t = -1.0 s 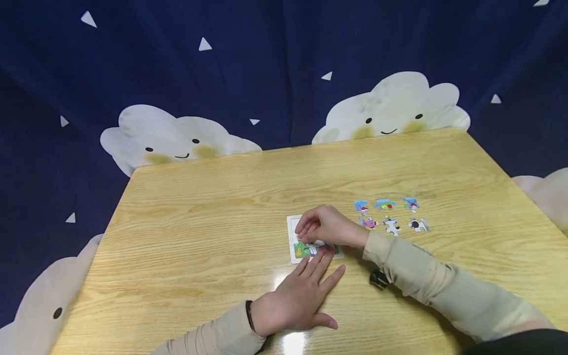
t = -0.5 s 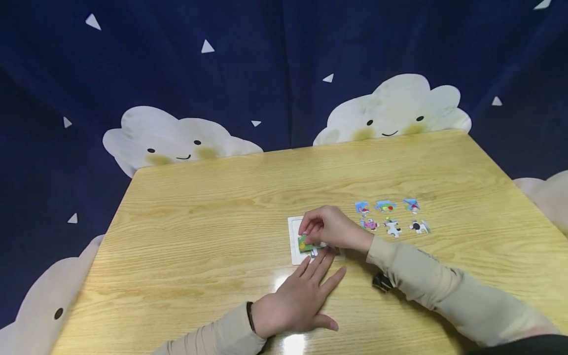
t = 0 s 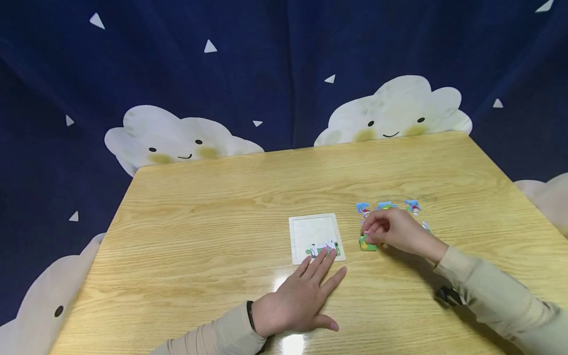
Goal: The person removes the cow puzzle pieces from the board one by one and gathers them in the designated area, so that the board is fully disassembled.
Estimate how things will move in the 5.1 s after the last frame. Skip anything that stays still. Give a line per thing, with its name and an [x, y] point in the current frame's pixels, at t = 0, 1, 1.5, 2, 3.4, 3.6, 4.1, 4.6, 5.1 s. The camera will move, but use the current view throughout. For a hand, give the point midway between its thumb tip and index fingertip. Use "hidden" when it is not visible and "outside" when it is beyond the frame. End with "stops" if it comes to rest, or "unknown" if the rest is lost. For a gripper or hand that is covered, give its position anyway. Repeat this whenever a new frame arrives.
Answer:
green and yellow puzzle piece: [367, 243] [375, 250] hidden hidden [377, 250] stops
green puzzle piece with white cow legs: [315, 250] [315, 250] [315, 250] [315, 251] [326, 240] [350, 236] [400, 250] [404, 254] [404, 255]
right hand: [366, 236] [375, 241] [340, 233] [317, 240] [327, 231] [350, 229] [399, 242] [402, 246] [381, 240]

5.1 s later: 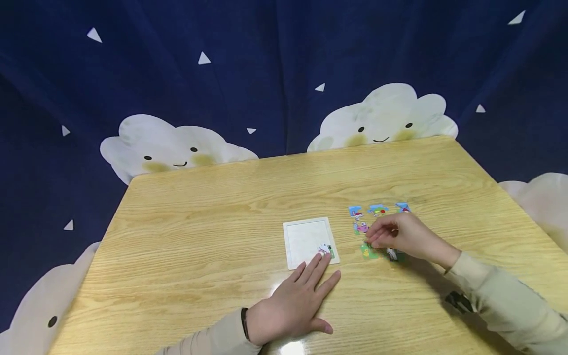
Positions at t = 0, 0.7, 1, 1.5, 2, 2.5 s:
white, pink and green corner puzzle piece: [326, 250] [325, 253] [326, 253] [326, 253] [325, 252] [368, 244]
right hand: [373, 241] [330, 246] [329, 247] [330, 246] [329, 246] [370, 237]

